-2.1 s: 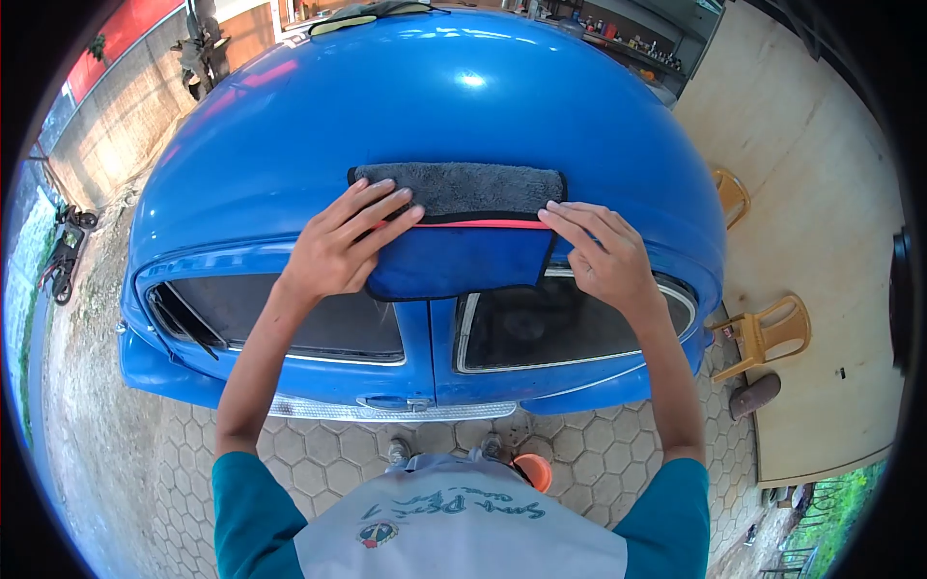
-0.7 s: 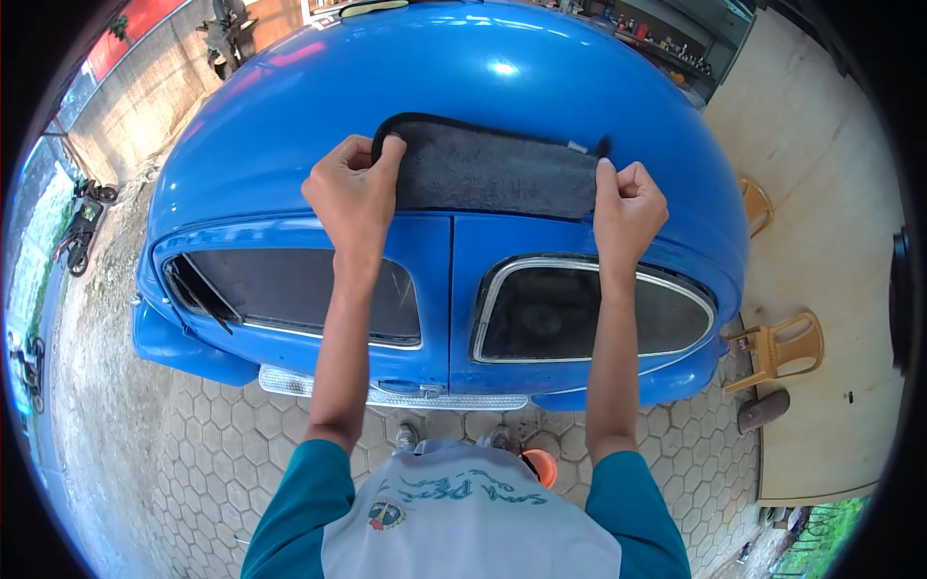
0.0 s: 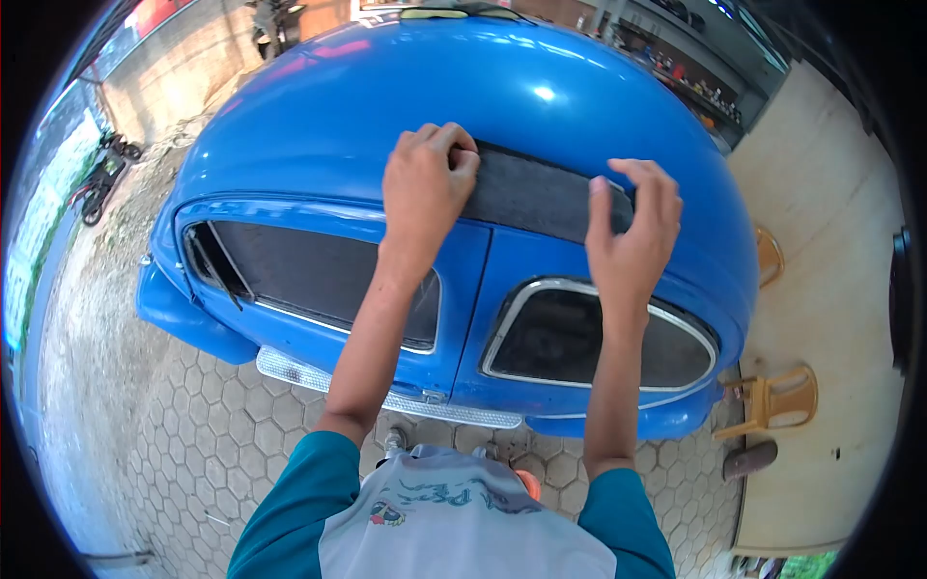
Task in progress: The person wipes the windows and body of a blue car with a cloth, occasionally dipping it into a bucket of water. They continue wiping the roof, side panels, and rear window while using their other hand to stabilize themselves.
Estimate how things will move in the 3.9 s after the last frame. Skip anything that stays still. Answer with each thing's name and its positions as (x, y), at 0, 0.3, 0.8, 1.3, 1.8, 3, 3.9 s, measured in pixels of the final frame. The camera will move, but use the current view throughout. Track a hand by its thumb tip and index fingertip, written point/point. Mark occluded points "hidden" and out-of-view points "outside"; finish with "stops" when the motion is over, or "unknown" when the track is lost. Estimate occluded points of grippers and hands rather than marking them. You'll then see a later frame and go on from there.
folded dark gray microfiber cloth: (536, 193) (523, 197) (525, 162) (634, 168) (695, 246) (689, 229) (442, 175)
left hand: (459, 150)/(463, 144) (446, 151)/(457, 145) (339, 211)/(355, 188) (314, 366)/(323, 374) (349, 411)/(354, 423) (432, 447)/(436, 452) (356, 486)/(363, 490)
right hand: (594, 183)/(619, 161) (483, 225)/(517, 158) (485, 178)/(517, 120) (596, 162)/(642, 141) (668, 226)/(712, 232) (659, 231)/(693, 204) (403, 194)/(433, 135)

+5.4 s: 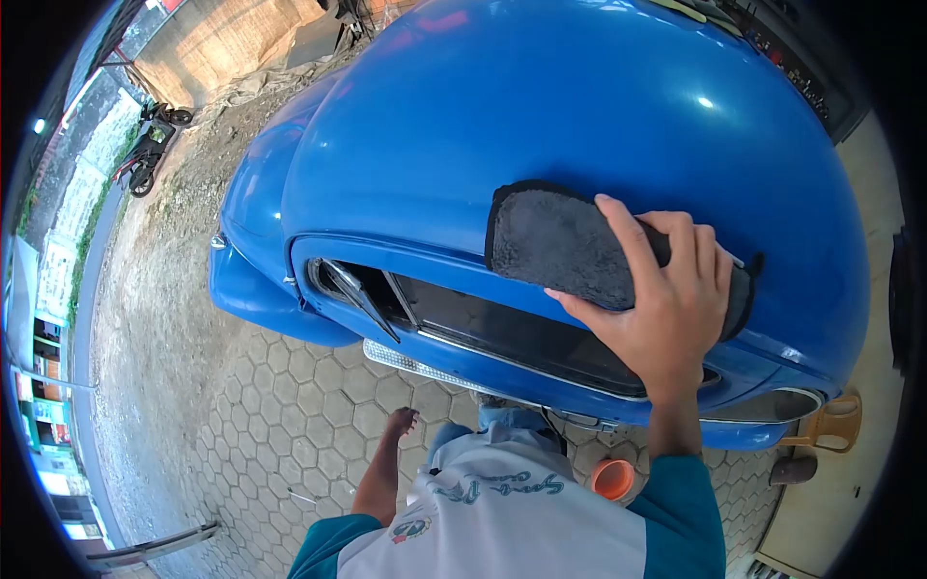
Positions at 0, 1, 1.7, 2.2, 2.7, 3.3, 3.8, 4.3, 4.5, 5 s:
folded dark gray microfiber cloth: (620, 261) (401, 160) (307, 172) (309, 194) (378, 165) (401, 186) (361, 177) (486, 138) (708, 136) (595, 219)
left hand: (413, 412)/(418, 413) (348, 381)/(355, 385) (335, 382)/(339, 387) (347, 375)/(352, 379) (345, 378)/(350, 379) (350, 356)/(354, 363) (272, 282)/(272, 277) (351, 197)/(361, 151) (368, 185)/(375, 135) (391, 175)/(394, 119)
right hand: (568, 286)/(607, 207) (386, 181)/(401, 110) (304, 205)/(299, 148) (308, 219)/(299, 157) (365, 197)/(375, 125) (389, 216)/(395, 138) (347, 208)/(353, 134) (438, 155)/(494, 87) (650, 99)/(736, 105) (537, 215)/(609, 151)

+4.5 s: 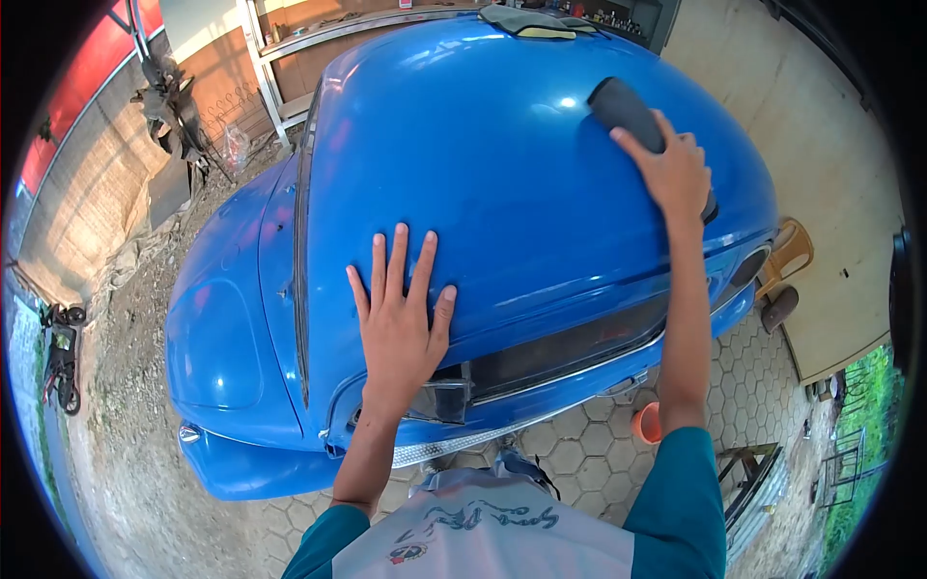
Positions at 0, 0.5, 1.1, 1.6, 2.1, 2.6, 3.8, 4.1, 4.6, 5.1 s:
folded dark gray microfiber cloth: (653, 145) (634, 232) (735, 229) (720, 151) (644, 109) (575, 129) (592, 109) (560, 104) (509, 56) (397, 115)
left hand: (449, 286)/(429, 238) (464, 269)/(445, 216) (454, 256)/(440, 213) (485, 253)/(472, 210) (499, 253)/(484, 211) (502, 253)/(464, 206) (504, 253)/(458, 211) (503, 252)/(450, 205) (484, 256)/(434, 205) (374, 286)/(337, 258)
right hand: (615, 136)/(657, 114) (596, 247)/(626, 186) (712, 223)/(738, 202) (695, 133)/(720, 125) (613, 115)/(630, 87) (554, 167)/(550, 107) (572, 136)/(569, 90) (537, 135)/(533, 81) (483, 71)/(493, 39) (390, 138)/(364, 111)

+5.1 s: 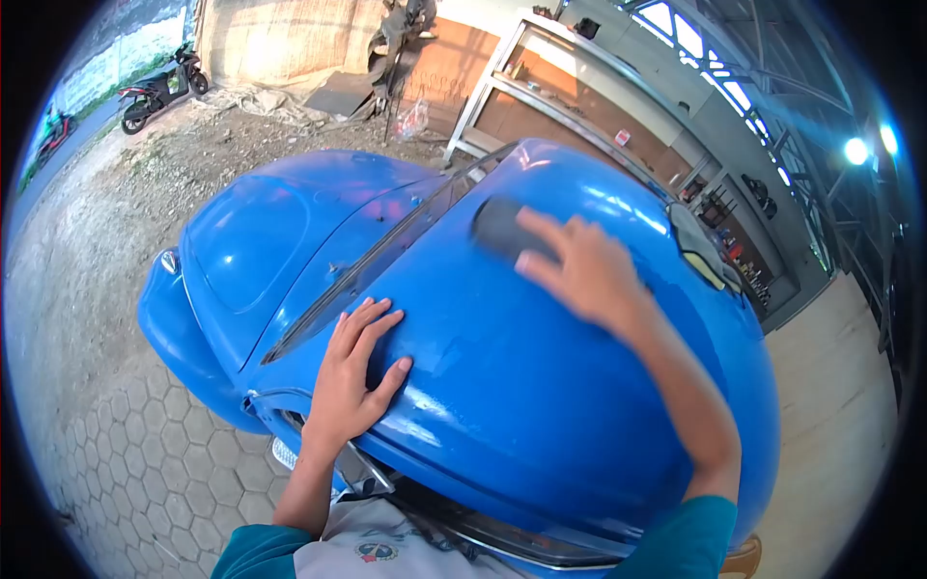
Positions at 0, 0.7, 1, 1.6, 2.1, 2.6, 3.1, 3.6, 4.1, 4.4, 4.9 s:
folded dark gray microfiber cloth: (547, 252) (518, 219) (441, 312) (408, 345) (461, 426) (587, 501) (667, 526) (716, 536) (739, 542) (745, 544) (746, 546)
left hand: (403, 363)/(398, 315) (335, 338)/(337, 303) (304, 358)/(324, 302) (328, 356)/(326, 316) (399, 406)/(394, 372) (553, 482)/(541, 442) (665, 520)/(650, 494) (719, 534)/(714, 517) (748, 539)/(744, 528) (752, 539)/(751, 529) (752, 542)/(752, 533)
right hand: (527, 266)/(528, 222) (491, 229)/(496, 189) (423, 339)/(408, 282) (374, 377)/(339, 333) (427, 460)/(423, 402) (579, 519)/(612, 486) (686, 538)/(692, 529) (727, 543)/(730, 537) (745, 545)/(748, 540) stops

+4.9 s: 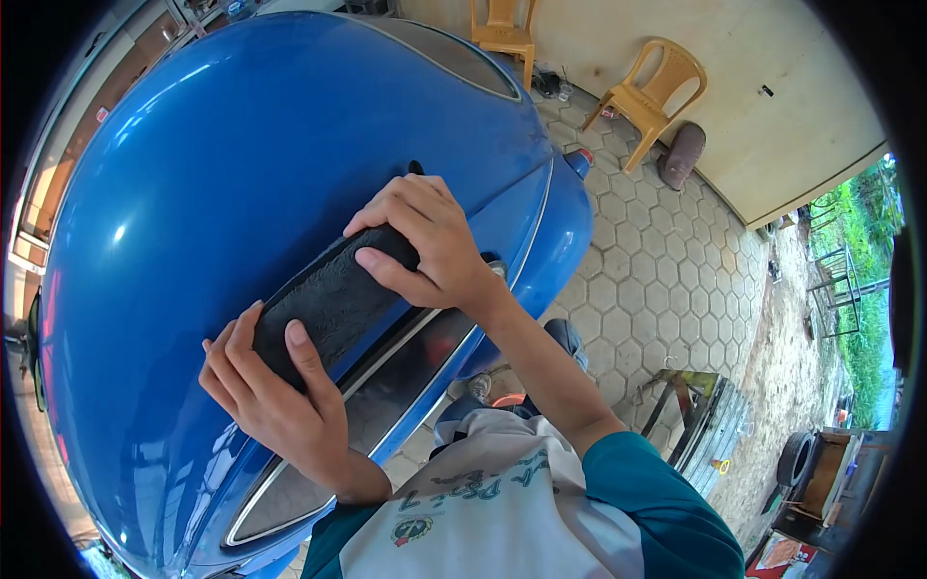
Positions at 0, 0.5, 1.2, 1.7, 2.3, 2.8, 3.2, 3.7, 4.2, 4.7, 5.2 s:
folded dark gray microfiber cloth: (336, 301) (482, 178) (550, 130) (536, 127) (413, 103) (324, 81) (431, 145) (276, 42) (283, 25) (374, 88) (208, 56)
left hand: (288, 321)/(254, 310) (454, 180)/(425, 177) (552, 128)/(541, 115) (531, 133)/(520, 121) (379, 125)/(363, 117) (298, 83)/(279, 90) (402, 165)/(385, 157) (322, 190)/(279, 176) (329, 204)/(287, 191) (337, 212)/(293, 194) (332, 205)/(284, 193)
right hand: (363, 255)/(363, 235) (491, 165)/(488, 154) (550, 125)/(544, 125) (535, 118)/(530, 117) (406, 73)/(404, 74) (323, 37)/(318, 49) (453, 181)/(401, 123) (275, 42)/(277, 15) (283, 35)/(272, 10) (374, 118)/(329, 61) (190, 78)/(199, 45)

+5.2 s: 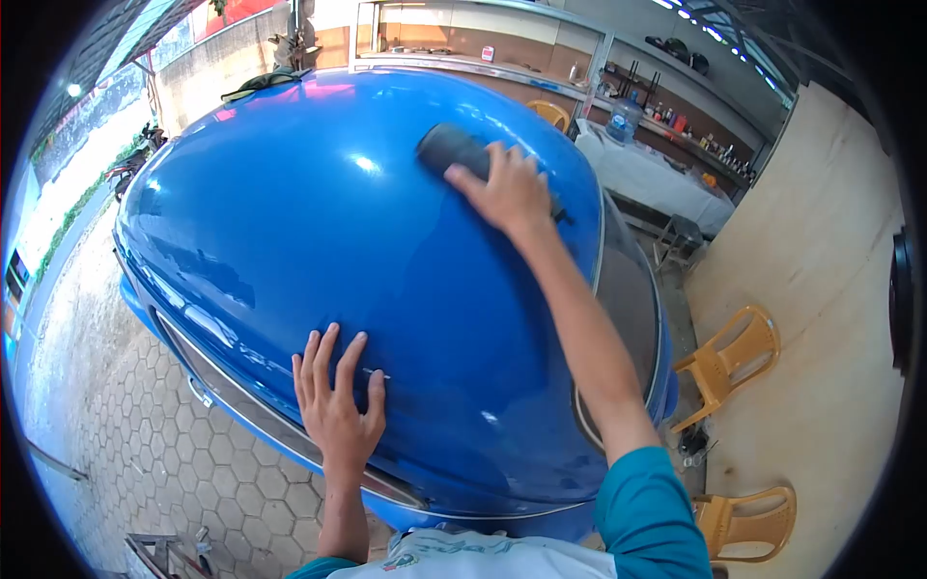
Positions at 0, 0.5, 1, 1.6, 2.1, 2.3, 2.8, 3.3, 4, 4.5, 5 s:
folded dark gray microfiber cloth: (484, 171) (454, 167) (382, 361) (341, 353) (308, 222) (302, 347) (185, 245) (307, 380) (200, 266) (328, 400) (592, 502)
left hand: (369, 374)/(359, 337) (336, 374)/(302, 333) (302, 406)/(267, 362) (282, 418)/(251, 379) (263, 388)/(228, 364) (236, 380)/(200, 354) (249, 392)/(227, 365) (252, 396)/(232, 368) (241, 393)/(221, 368) (278, 429)/(263, 404) (445, 436)/(407, 408)
right hand: (451, 174)/(494, 151) (420, 168)/(467, 148) (351, 395)/(352, 326) (324, 381)/(305, 321) (286, 248)/(296, 188) (306, 371)/(276, 314) (166, 269)/(162, 225) (303, 405)/(292, 345) (174, 274)/(174, 234) (322, 424)/(325, 367) (588, 494)/(600, 495)

